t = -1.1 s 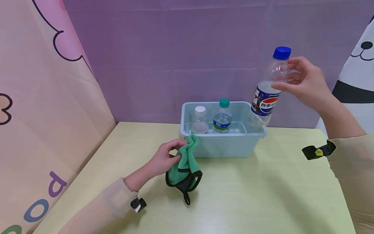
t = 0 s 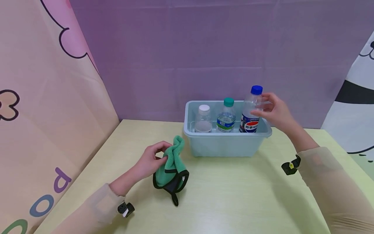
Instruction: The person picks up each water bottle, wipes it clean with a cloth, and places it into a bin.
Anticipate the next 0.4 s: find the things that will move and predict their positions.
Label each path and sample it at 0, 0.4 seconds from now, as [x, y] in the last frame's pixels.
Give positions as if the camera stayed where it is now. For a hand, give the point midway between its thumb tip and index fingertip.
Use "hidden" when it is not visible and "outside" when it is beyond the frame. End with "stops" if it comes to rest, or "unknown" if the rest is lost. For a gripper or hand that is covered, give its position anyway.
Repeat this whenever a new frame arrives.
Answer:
right hand: [248, 104] [244, 111]

